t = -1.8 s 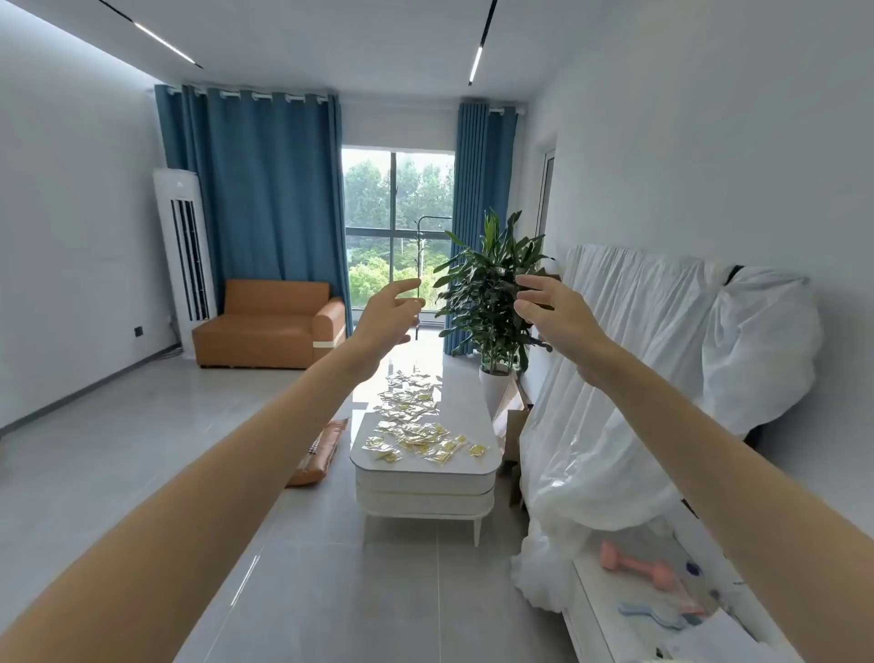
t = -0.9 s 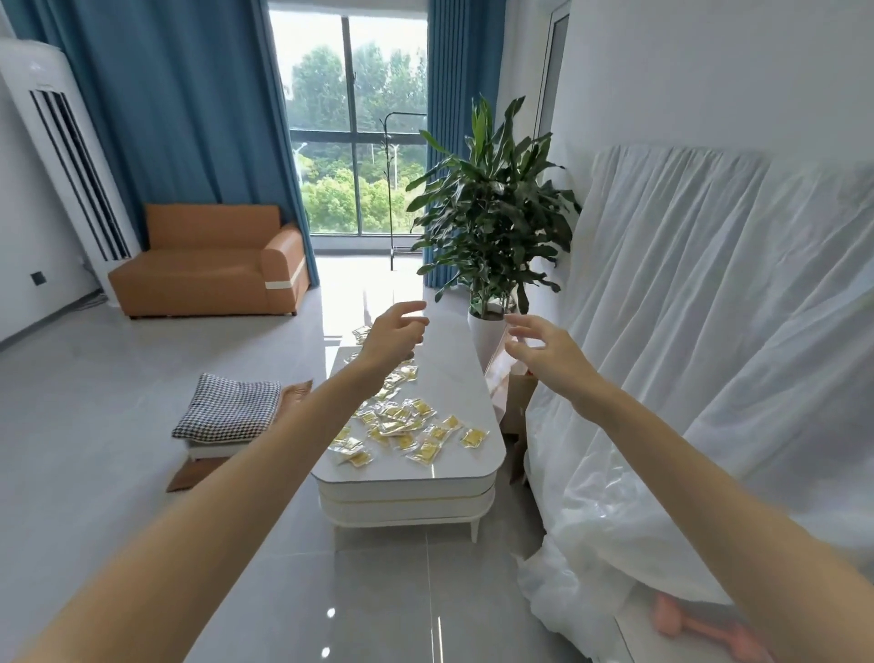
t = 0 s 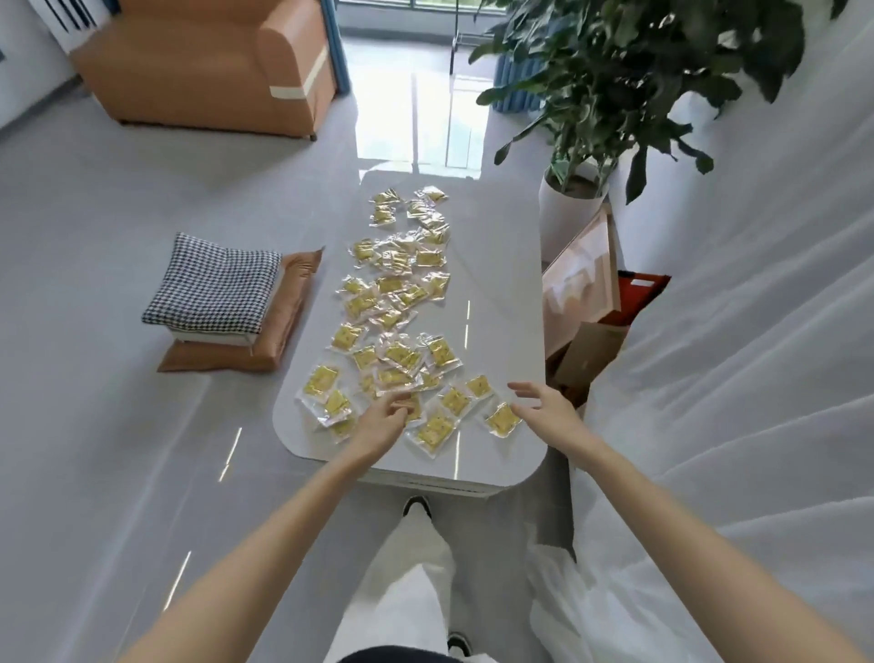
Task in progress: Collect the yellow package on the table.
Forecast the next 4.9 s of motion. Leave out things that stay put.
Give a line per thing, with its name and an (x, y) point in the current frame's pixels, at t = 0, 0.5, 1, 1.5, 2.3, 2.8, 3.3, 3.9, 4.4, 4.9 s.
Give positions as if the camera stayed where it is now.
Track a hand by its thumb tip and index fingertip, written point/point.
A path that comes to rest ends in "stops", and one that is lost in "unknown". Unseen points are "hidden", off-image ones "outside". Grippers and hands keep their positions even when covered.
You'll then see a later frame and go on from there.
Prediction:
yellow packet: (503, 420) (503, 420) (503, 420) (503, 417) (502, 420) (498, 413) (498, 390) (412, 344) (208, 346) (78, 271)
pair of yellow packets: (442, 418) (442, 418) (442, 418) (444, 417) (452, 404) (459, 411) (450, 393) (345, 355) (101, 360) outside
left hand: (402, 410)/(414, 395) (410, 396)/(415, 391) (426, 413)/(422, 407) (444, 435)/(423, 408) (453, 401)/(446, 400) (457, 407)/(454, 408) (442, 385)/(436, 390) (328, 344)/(323, 349) (73, 345)/(69, 352) outside
right hand: (509, 400)/(507, 381) (502, 387)/(499, 380) (500, 407)/(526, 415) (499, 413)/(503, 417) (500, 415)/(502, 418) (498, 408)/(500, 410) (496, 384)/(498, 385) (408, 340)/(408, 338) (203, 344)/(203, 338) (76, 267)/(75, 265)

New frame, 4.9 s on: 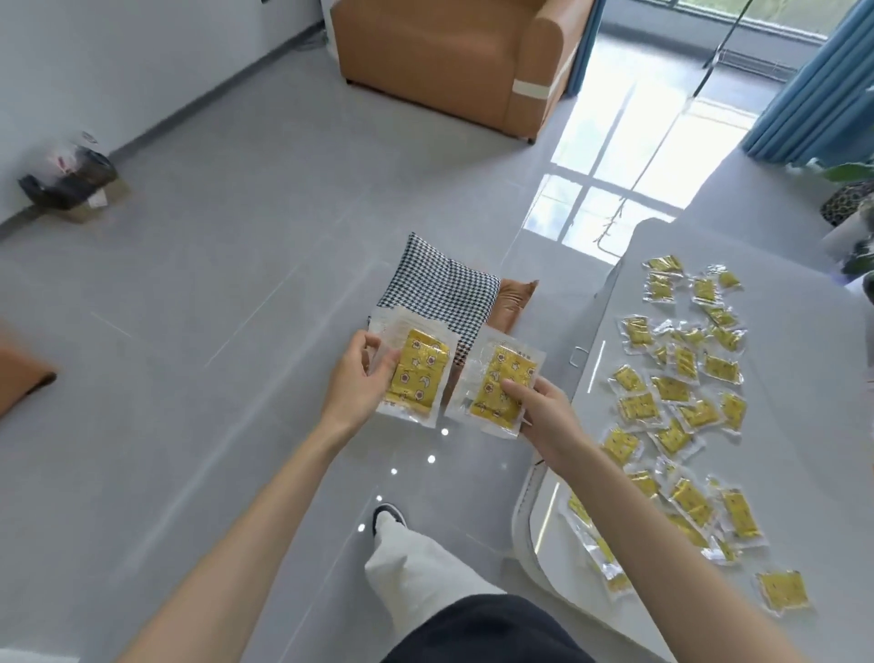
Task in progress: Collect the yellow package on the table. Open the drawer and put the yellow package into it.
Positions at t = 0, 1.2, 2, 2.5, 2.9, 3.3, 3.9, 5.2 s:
white drawer: hidden (609, 209) hidden hidden (570, 345) (556, 325) (548, 335) (548, 335)
yellow packet: (500, 384) (585, 278) (638, 355) (616, 362) (604, 359) (571, 343) (545, 375) (544, 405)
pair of yellow packets: (417, 369) (570, 258) (618, 346) (601, 355) (588, 356) (554, 339) (531, 369) (548, 394)
left hand: (398, 341)/(390, 346) (572, 256)/(568, 256) (583, 322)/(584, 325) (575, 347)/(576, 361) (557, 341)/(561, 352) (531, 327)/(532, 335) (542, 305)/(548, 305) (530, 380)/(543, 372)
right hand: (503, 382)/(499, 376) (587, 282)/(588, 289) (640, 355)/(644, 370) (618, 366)/(619, 373) (606, 367)/(612, 367) (570, 348)/(576, 350) (547, 377)/(549, 386) (514, 405)/(537, 397)

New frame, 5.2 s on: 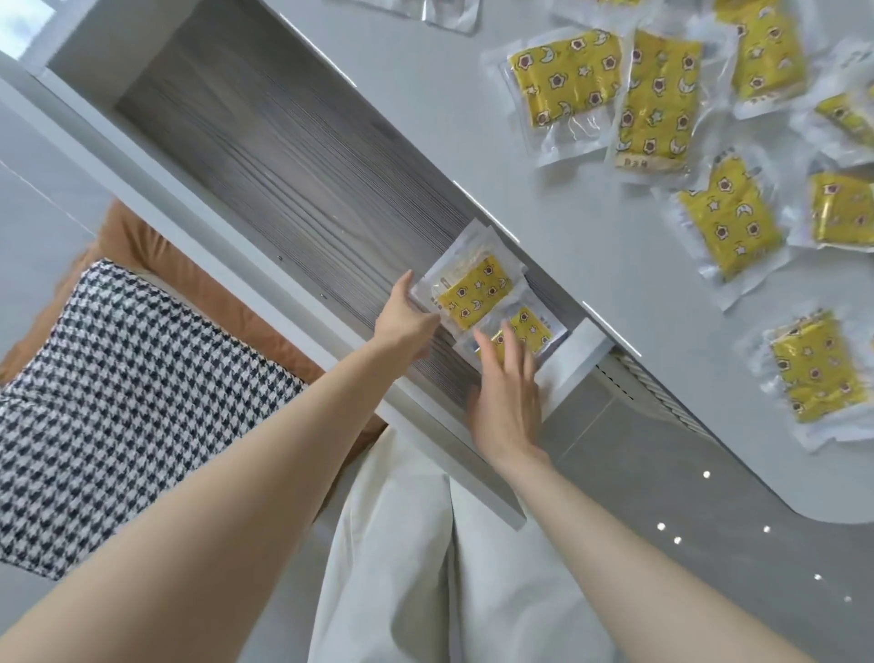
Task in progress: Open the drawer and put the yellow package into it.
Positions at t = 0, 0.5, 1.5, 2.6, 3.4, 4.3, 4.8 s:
yellow packet: (520, 334) (545, 324) (738, 419) hidden hidden hidden hidden
pair of yellow packets: (472, 287) (485, 291) (486, 309) stops
left hand: (431, 322)/(407, 271) (456, 302)/(444, 246) (670, 145)/(670, 77) unknown
right hand: (486, 389)/(479, 324) (513, 371)/(511, 307) outside unknown

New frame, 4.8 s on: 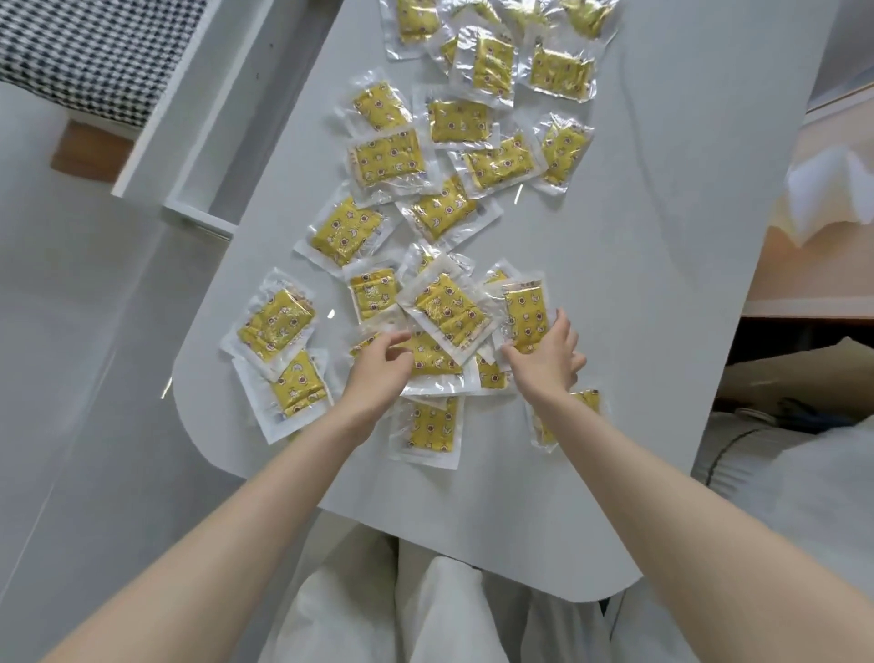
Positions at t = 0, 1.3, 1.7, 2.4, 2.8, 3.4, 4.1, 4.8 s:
small stack of yellow packets: (526, 314) (505, 361) (512, 384) (537, 412) (556, 446) outside hidden outside
yellow packet: (427, 357) hidden (430, 347) (435, 365) (388, 408) outside hidden outside
left hand: (406, 349)/(410, 329) (462, 348)/(456, 338) (465, 388)/(470, 385) (440, 373)/(431, 348) (404, 415)/(376, 374) outside unknown
right hand: (504, 344)/(560, 311) (496, 358)/(487, 357) (498, 386)/(497, 376) (518, 417)/(531, 408) (537, 468)/(542, 431) unknown

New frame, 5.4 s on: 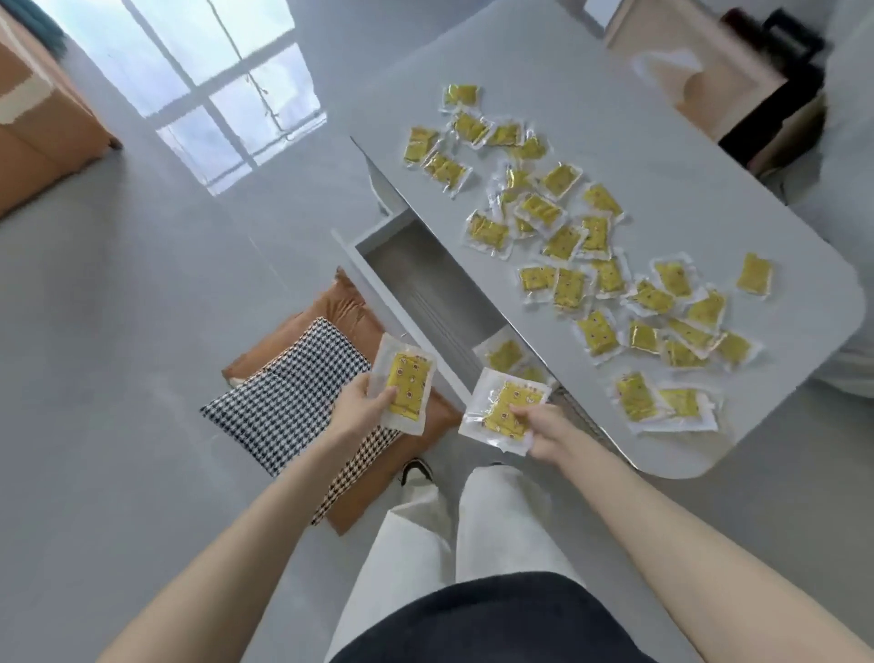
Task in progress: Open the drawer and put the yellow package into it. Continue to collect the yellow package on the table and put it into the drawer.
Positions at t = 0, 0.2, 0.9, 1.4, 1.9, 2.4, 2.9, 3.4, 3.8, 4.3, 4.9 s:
small stack of yellow packets: (509, 409) (509, 413) (517, 383) (524, 374) (527, 369) (533, 373) (528, 383) stops
yellow packet: (406, 384) (419, 365) (474, 333) (484, 331) stops
left hand: (395, 386)/(391, 381) (408, 364)/(405, 359) (460, 330)/(459, 319) (468, 333)/(469, 310) (472, 340)/(466, 332) (473, 341)/(474, 336) (468, 331)/(478, 328) (487, 421)/(504, 414) (664, 508)/(676, 493) outside outside
right hand: (506, 416)/(501, 405) (504, 417)/(504, 408) (516, 386)/(530, 382) (525, 390)/(550, 376) (507, 391)/(488, 349) (503, 392)/(505, 370) (510, 395)/(510, 376) (556, 501)/(558, 472) (746, 603)/(755, 559) outside outside

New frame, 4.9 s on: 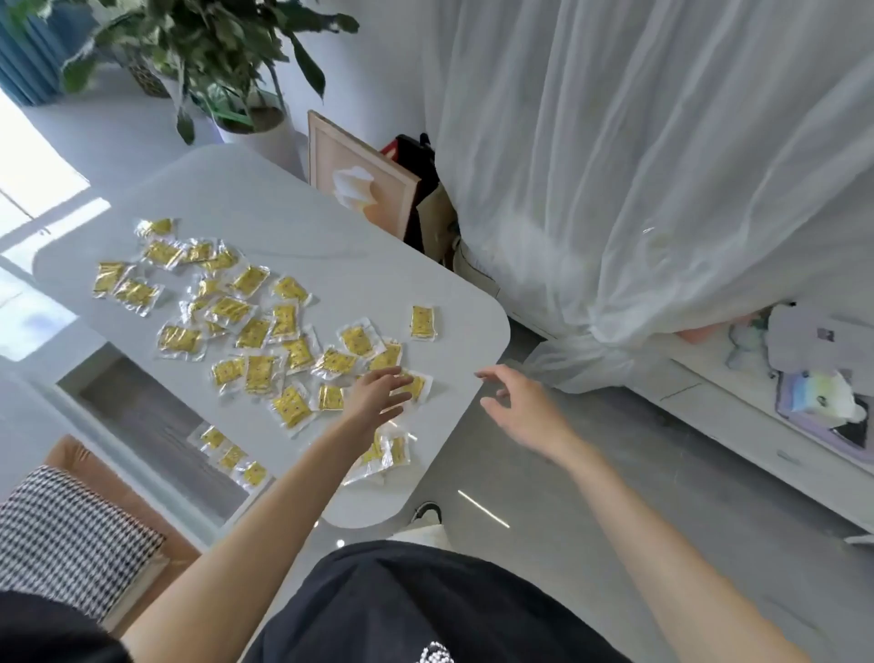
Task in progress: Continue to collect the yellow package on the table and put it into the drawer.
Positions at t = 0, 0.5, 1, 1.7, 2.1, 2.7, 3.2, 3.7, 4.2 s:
yellow packet: (415, 387) (415, 387) (415, 387) (415, 387) (370, 364) (397, 380) (392, 390) (390, 391) (377, 401)
left hand: (396, 382)/(403, 370) (384, 314)/(383, 308) (384, 341)/(378, 335) (387, 406)/(380, 401) (390, 409)/(385, 405) (396, 376)/(398, 387) (386, 392)/(392, 396) (383, 392)/(389, 395) (366, 400)/(360, 405)
right hand: (485, 396)/(474, 370) (460, 299)/(446, 289) (446, 286)/(433, 288) (403, 345)/(364, 348) (382, 350)/(367, 353) (370, 357)/(363, 326) (384, 357)/(382, 344) (380, 354)/(386, 351) (379, 352)/(376, 353)

